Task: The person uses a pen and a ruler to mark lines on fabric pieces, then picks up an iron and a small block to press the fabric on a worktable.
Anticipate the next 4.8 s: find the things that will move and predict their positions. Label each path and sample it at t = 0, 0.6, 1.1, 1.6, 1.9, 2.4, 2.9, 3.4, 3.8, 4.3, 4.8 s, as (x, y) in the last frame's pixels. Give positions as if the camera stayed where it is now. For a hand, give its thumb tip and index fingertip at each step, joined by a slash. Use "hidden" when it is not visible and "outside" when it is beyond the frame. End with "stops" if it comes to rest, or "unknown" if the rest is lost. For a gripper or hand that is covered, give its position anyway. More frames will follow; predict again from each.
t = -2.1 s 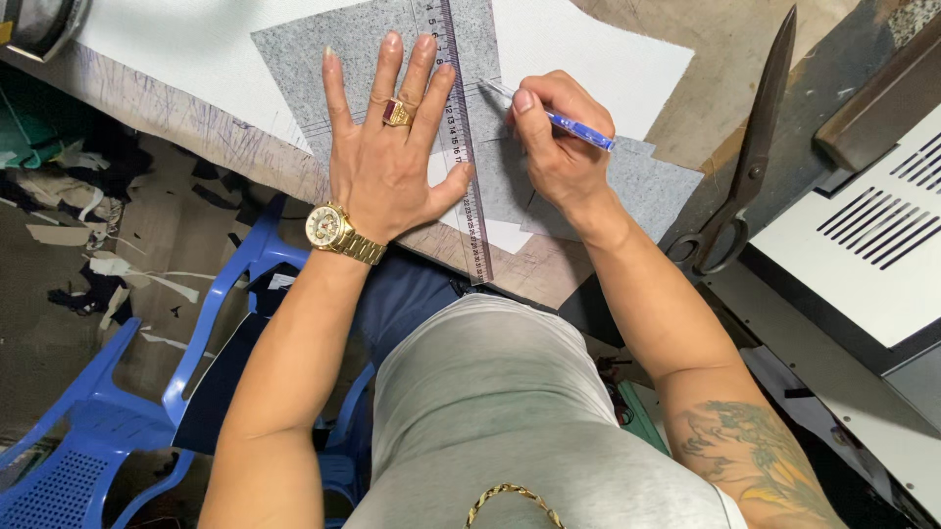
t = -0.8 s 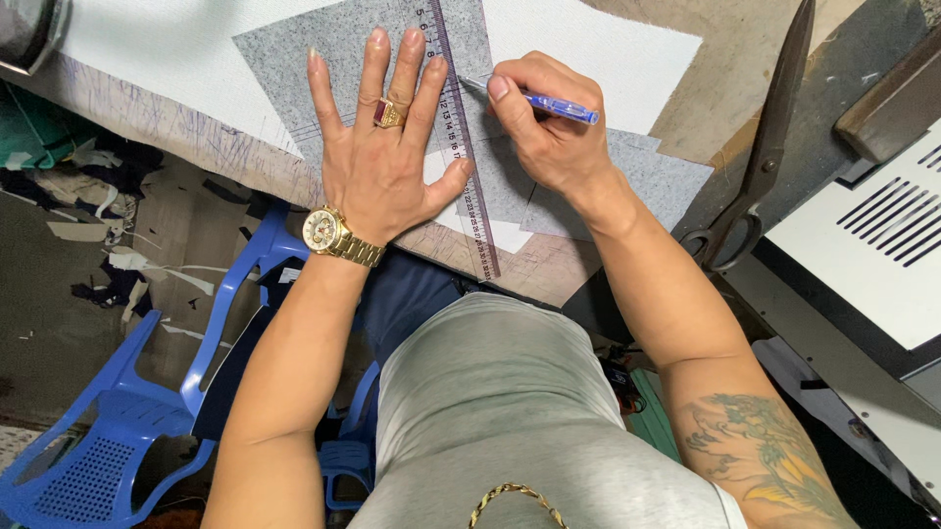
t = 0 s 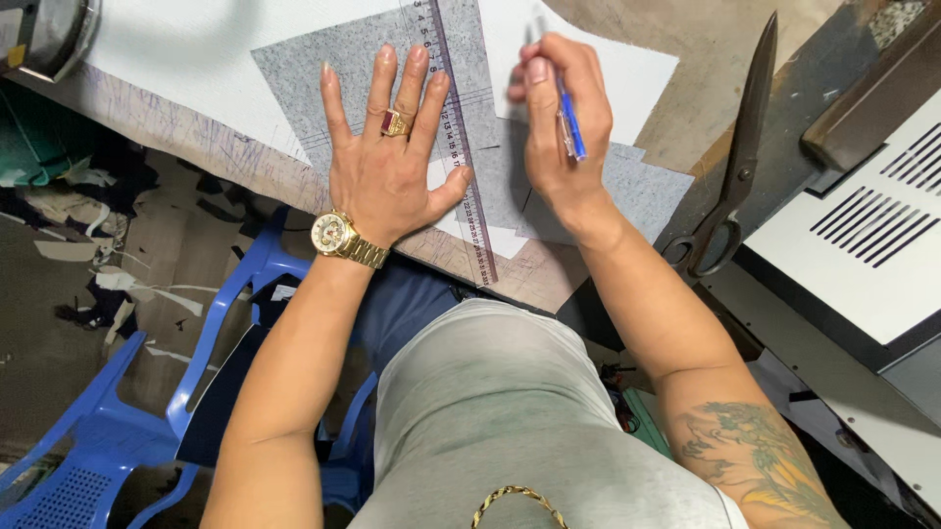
blue pen: (563, 100) (539, 160) (523, 199) (484, 171) (533, 129) (575, 101) stops
clear purple ruler: (459, 143) (344, 166) (329, 177) (436, 54) (498, 91) (484, 106) stops
large grey fabric piece: (400, 97) outside outside outside outside stops
narrow grey fabric piece: (518, 194) (518, 194) (548, 185) (490, 143) (511, 163) (503, 150) stops
steam iron: (44, 32) (44, 32) (44, 32) (44, 32) (44, 32) outside (19, 106) outside outside outside outside
left hand: (470, 163)/(446, 72) (385, 212)/(366, 190) (360, 232)/(334, 201) (404, 176)/(403, 140) (450, 181)/(449, 157) outside outside outside outside outside outside
right hand: (539, 68)/(524, 47) outside (492, 193)/(499, 180) (450, 175)/(466, 165) (539, 132)/(525, 114) outside outside outside outside outside outside

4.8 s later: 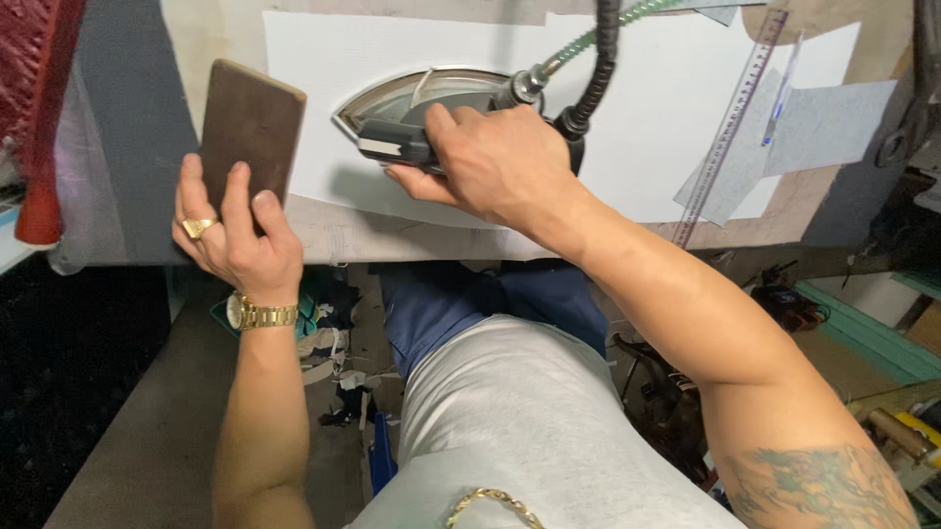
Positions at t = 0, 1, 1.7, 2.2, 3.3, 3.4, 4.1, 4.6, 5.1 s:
blue pen: (782, 91) (833, 118) (722, 211) (738, 241) (709, 241) (708, 242) (711, 237) stops
clear purple ruler: (729, 132) (715, 148) (619, 183) (662, 170) (693, 180) stops
narrow grey fabric piece: (735, 154) (758, 144) (735, 156) (745, 165) stops
steam iron: (438, 125) (571, 184) stops
left hand: (262, 195)/(246, 168) (727, 200)/(746, 169) (677, 256)/(676, 264) (653, 278)/(650, 282) (690, 208)/(699, 141) stops
right hand: (396, 172)/(449, 147) (859, 115)/(830, 86) (713, 216)/(709, 209) (727, 242)/(727, 237) (681, 262)/(701, 237) (679, 262)/(700, 238) (683, 249)/(704, 235) stops

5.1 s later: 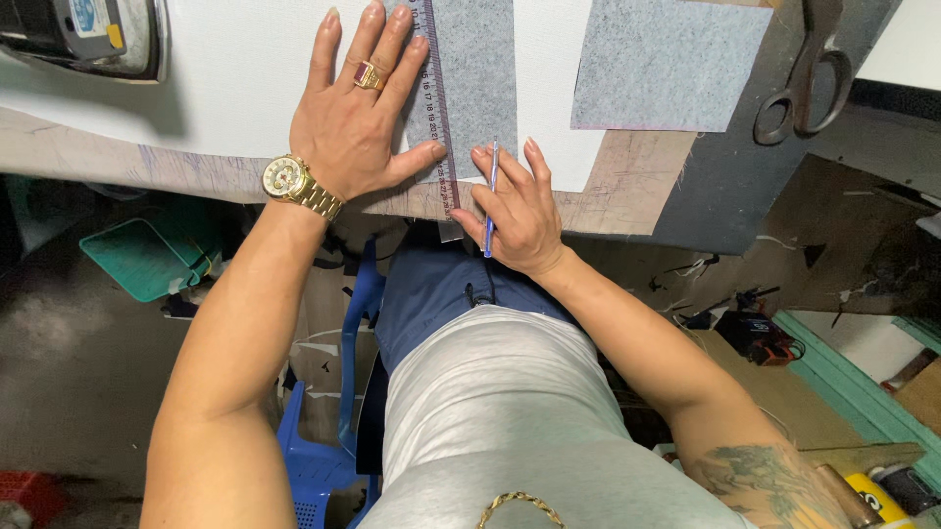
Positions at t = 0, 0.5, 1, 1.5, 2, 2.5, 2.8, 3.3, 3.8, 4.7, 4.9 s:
blue pen: (493, 200) (492, 200) (490, 201) (487, 202) (489, 169) outside (495, 230) (495, 209) (494, 190) stops
left hand: (447, 144)/(426, 37) (444, 145)/(425, 38) (443, 146)/(424, 39) (454, 171)/(422, 34) (447, 168)/(422, 36) (447, 169)/(424, 38) (446, 169)/(423, 36) (447, 168)/(418, 35) (448, 164)/(421, 38) stops
right hand: (451, 208)/(476, 194) (451, 208)/(476, 194) (451, 210)/(475, 195) (448, 210)/(472, 194) (473, 168)/(468, 152) outside/(471, 24) (477, 214)/(471, 210) unknown

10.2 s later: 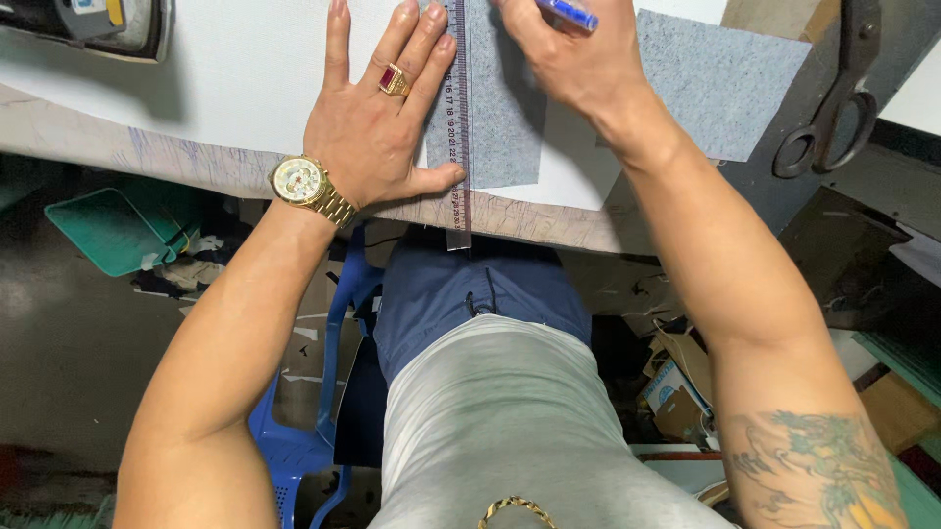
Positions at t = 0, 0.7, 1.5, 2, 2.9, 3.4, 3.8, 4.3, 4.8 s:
blue pen: (562, 10) (533, 122) (511, 207) stops
right hand: outside/(533, 32) (511, 17)/(509, 17) (470, 219)/(493, 200) stops

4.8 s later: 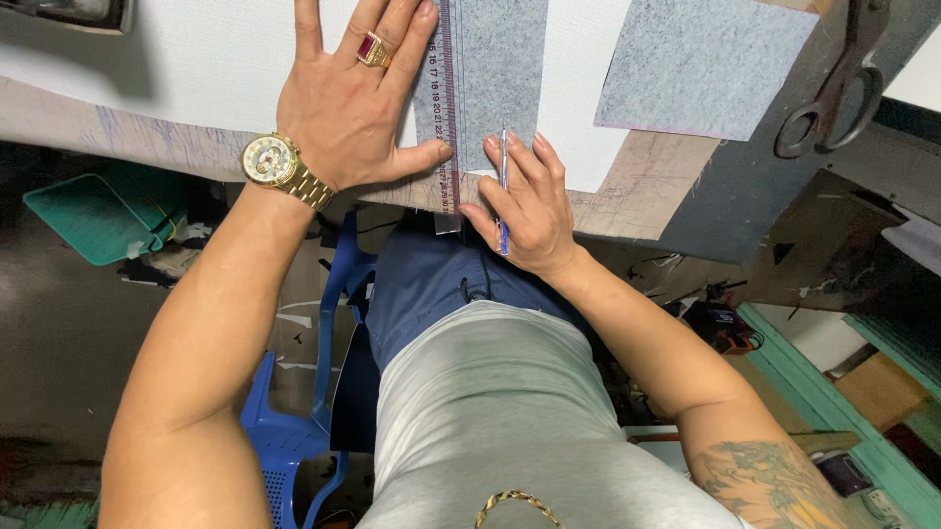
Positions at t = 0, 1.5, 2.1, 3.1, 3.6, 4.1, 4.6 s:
blue pen: (504, 191) (504, 193) (503, 192) (518, 79) outside (503, 242) (472, 124)
clear purple ruler: (441, 85) (440, 89) (442, 87) (441, 85) (439, 85) (425, 74) (394, 67)
left hand: (452, 146)/(429, 3) (453, 144)/(431, 5) (452, 144)/(430, 5) (446, 147)/(430, 3) (450, 152)/(432, 8) (435, 134)/(429, 2) (411, 81)/(416, 31)

